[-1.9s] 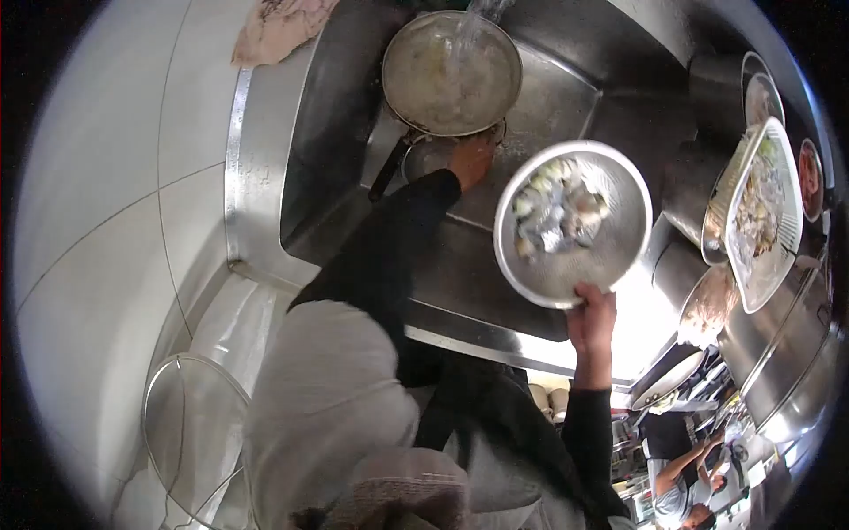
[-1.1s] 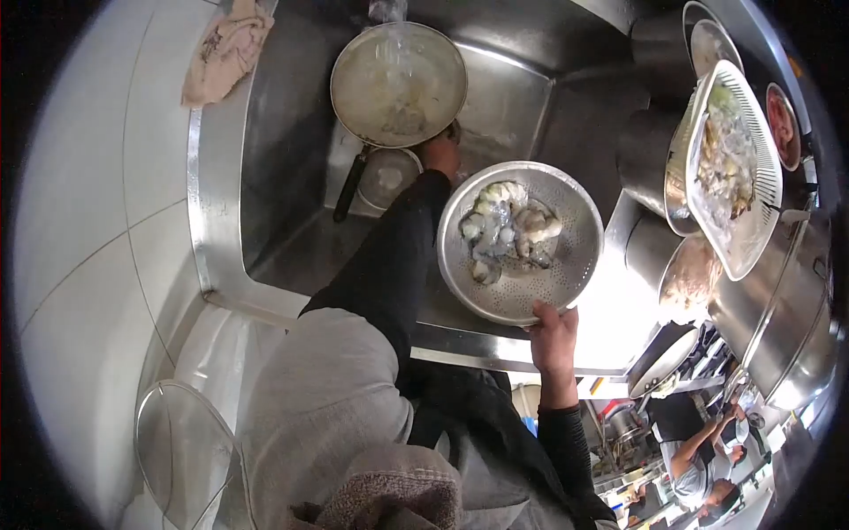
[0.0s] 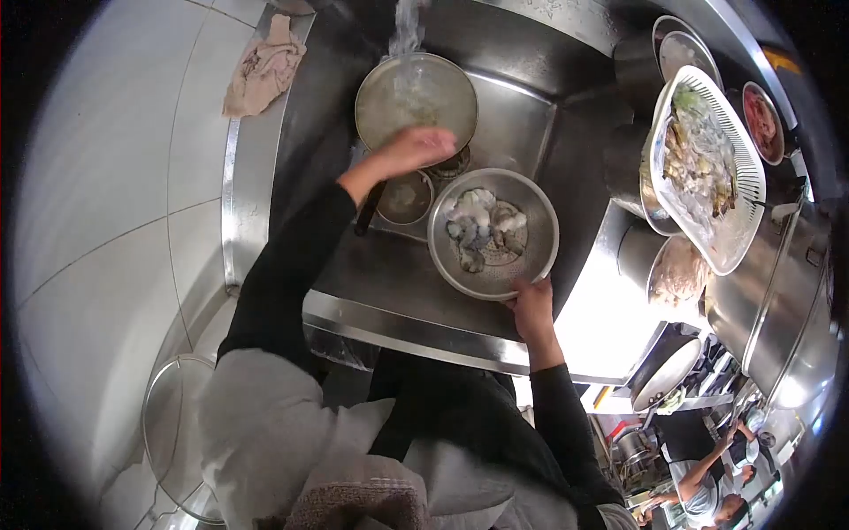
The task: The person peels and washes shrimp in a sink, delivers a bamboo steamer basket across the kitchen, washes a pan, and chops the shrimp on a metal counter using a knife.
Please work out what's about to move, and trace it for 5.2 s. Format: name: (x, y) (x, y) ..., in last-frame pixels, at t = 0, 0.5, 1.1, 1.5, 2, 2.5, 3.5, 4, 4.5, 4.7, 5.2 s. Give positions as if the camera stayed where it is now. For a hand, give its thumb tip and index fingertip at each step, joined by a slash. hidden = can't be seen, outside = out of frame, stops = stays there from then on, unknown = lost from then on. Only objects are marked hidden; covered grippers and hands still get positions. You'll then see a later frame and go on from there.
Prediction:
metal colander of peeled shrimp: (494, 235) (501, 240) (497, 229) (510, 171) (436, 102) (307, 88) (338, 104) (354, 137) (373, 168) (360, 157) (385, 133)
left hand: (450, 154)/(454, 135) (435, 168)/(431, 137) (438, 108)/(437, 114) (415, 65)/(428, 76) (383, 158)/(373, 133) (317, 167)/(280, 143) (337, 173)/(306, 154) (341, 207)/(315, 183) (350, 240)/(328, 211) (347, 229)/(321, 202) (360, 209)/(333, 173)
right hand: (517, 282)/(523, 265) (518, 287)/(524, 271) (516, 281)/(522, 260) (523, 230)/(538, 200) (549, 90)/(557, 67) outside (411, 1)/outside (361, 70)/(363, 65) (414, 102)/(406, 90) (412, 45)/(400, 32) (408, 107)/(407, 80)

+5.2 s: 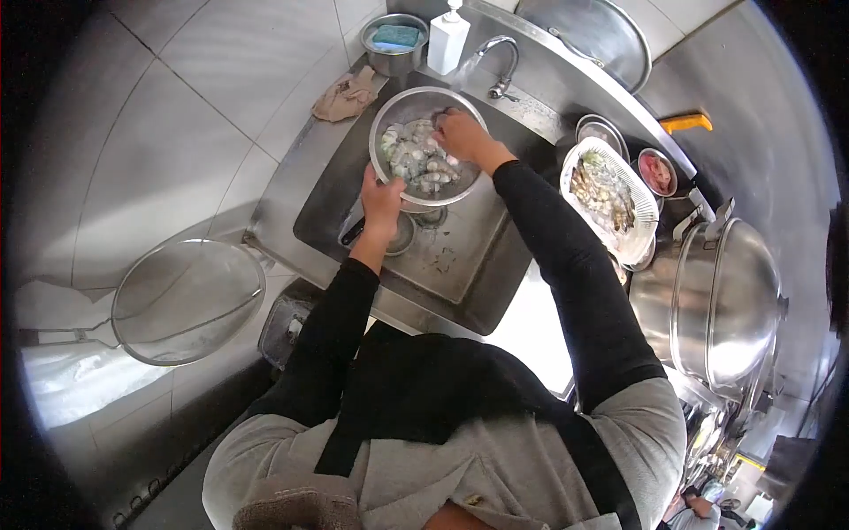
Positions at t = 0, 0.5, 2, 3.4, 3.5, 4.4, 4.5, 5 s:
metal colander of peeled shrimp: (428, 146) (432, 149) (413, 167) (515, 308) (521, 321) (534, 334) stops
domed steel steamer lid: (743, 302) (743, 302) (743, 302) (743, 302) (743, 302) (742, 317) (733, 312) (753, 287)
left hand: (402, 180)/(390, 160) (407, 183)/(397, 166) (387, 202)/(371, 183) (478, 299)/(481, 281) (493, 307)/(495, 291) (787, 331)/(796, 316) (784, 324)/(792, 307) (814, 284)/(814, 268)
right hand: (436, 144)/(439, 130) (431, 132)/(434, 115) (469, 121)/(469, 122) (569, 339)/(571, 337) (576, 369)/(580, 367) (525, 496)/(523, 497) (527, 501)/(528, 503) (690, 495)/(697, 489)

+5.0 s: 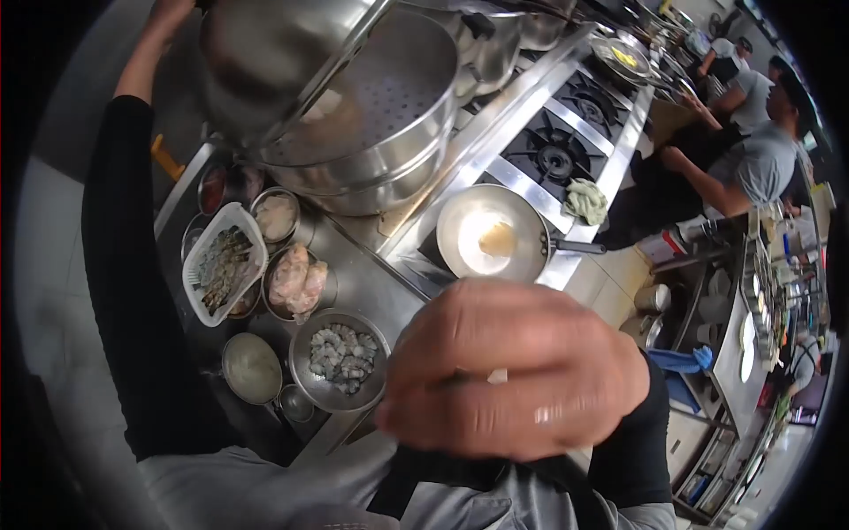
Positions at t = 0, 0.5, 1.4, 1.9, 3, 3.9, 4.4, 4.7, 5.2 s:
domed steel steamer lid: (285, 60) (234, 65) (361, 55) hidden hidden hidden hidden hidden hidden
bamboo basket of dumplings: (322, 109) (322, 109) (710, 284) (689, 403) (725, 373) (705, 473) (736, 454) (743, 453) (757, 439)
round white plate: hidden hidden (748, 362) (748, 362) (748, 362) (749, 394) (728, 452) (740, 455) (752, 441)
left hand: outside (130, 34)/(135, 36) outside (691, 33)/outside (767, 328)/(766, 326) (757, 382)/(754, 381) (741, 439)/(733, 443) (751, 440)/(744, 445) (757, 427)/(754, 428)
right hand: (438, 395)/(418, 376) (361, 77)/(359, 73) (723, 281)/(722, 282) (696, 418)/(688, 426) (731, 386)/(725, 399) (700, 483)/(694, 484) (733, 464)/(732, 466) (719, 492)/(715, 494) (725, 484)/(723, 484)

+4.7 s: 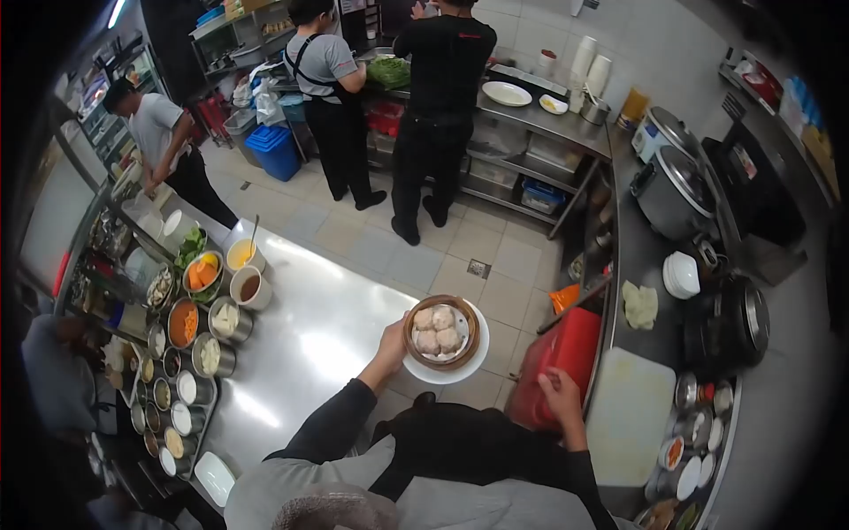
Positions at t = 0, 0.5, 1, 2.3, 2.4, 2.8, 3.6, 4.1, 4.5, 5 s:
bamboo basket of dumplings: (442, 333) (410, 252) (367, 218) (257, 132) (255, 124) (264, 100) (308, 78) hidden hidden hidden
round white plate: (447, 342) (423, 253) (377, 214) (261, 128) (258, 120) (264, 97) (307, 81) hidden hidden hidden
left hand: (407, 312)/(424, 320) (386, 258)/(393, 255) (346, 230)/(352, 230) (241, 136)/(248, 138) (239, 127)/(245, 130) (249, 104)/(254, 106) (294, 86)/(299, 90) (300, 153)/(302, 155) (343, 164)/(341, 165) (478, 233)/(479, 234)
right hand: (541, 379)/(549, 369) (535, 265)/(536, 256) (493, 222)/(497, 222) (421, 68)/(420, 72) (426, 68)/(425, 72) (374, 152)/(371, 156) (295, 168)/(290, 174) (308, 168)/(307, 177) (344, 162)/(353, 169) (368, 243)/(367, 246)

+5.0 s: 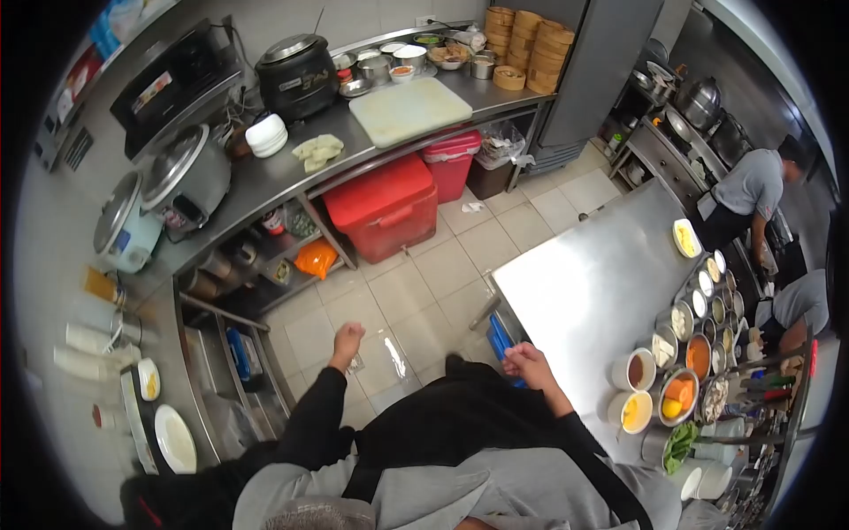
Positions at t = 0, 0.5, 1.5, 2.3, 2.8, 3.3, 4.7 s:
silver frying pan with black handle: (678, 123) (678, 123) (678, 123) (678, 123) (678, 122) (677, 116) (619, 53)
left hand: (362, 329)/(361, 330) (372, 250)/(371, 258) (512, 156)/(507, 158) (643, 126)/(642, 128) (623, 114)/(622, 115) (627, 97)/(624, 98) (615, 56)/(613, 56)
right hand: (507, 353)/(508, 354) (514, 193)/(514, 197) (614, 144)/(615, 146) (662, 158)/(664, 163) (685, 148)/(691, 150) (679, 136)/(681, 139) (633, 51)/(633, 52)

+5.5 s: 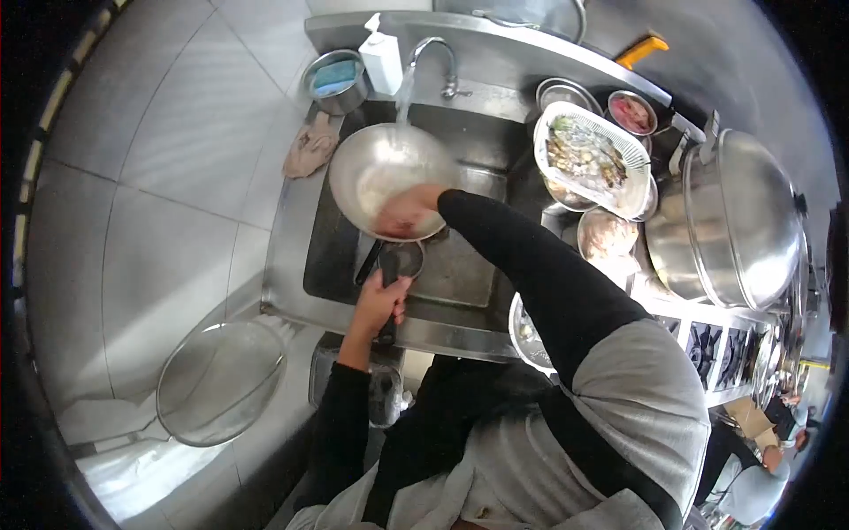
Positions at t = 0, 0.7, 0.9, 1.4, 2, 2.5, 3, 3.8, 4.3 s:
silver frying pan with black handle: (394, 182) (363, 190) (480, 174) (701, 396) (726, 375) (719, 359) stops
pale green cloth: (682, 400) (682, 400) (682, 400) (682, 400) (682, 400) (683, 397) (658, 529) hidden hidden
left hand: (408, 282)/(402, 282) (380, 320)/(372, 316) (429, 331)/(419, 323) (639, 425)/(635, 420) (686, 410)/(687, 401) (617, 399)/(614, 392) (614, 404)/(614, 397) (523, 340)/(507, 322) (556, 240)/(540, 209)
right hand: (386, 213)/(386, 204) (447, 148)/(453, 145) (580, 288)/(588, 286) (660, 441)/(645, 441) (686, 408)/(684, 410) (679, 404)/(695, 400) outside (636, 385)/(640, 384) (603, 404)/(618, 398)

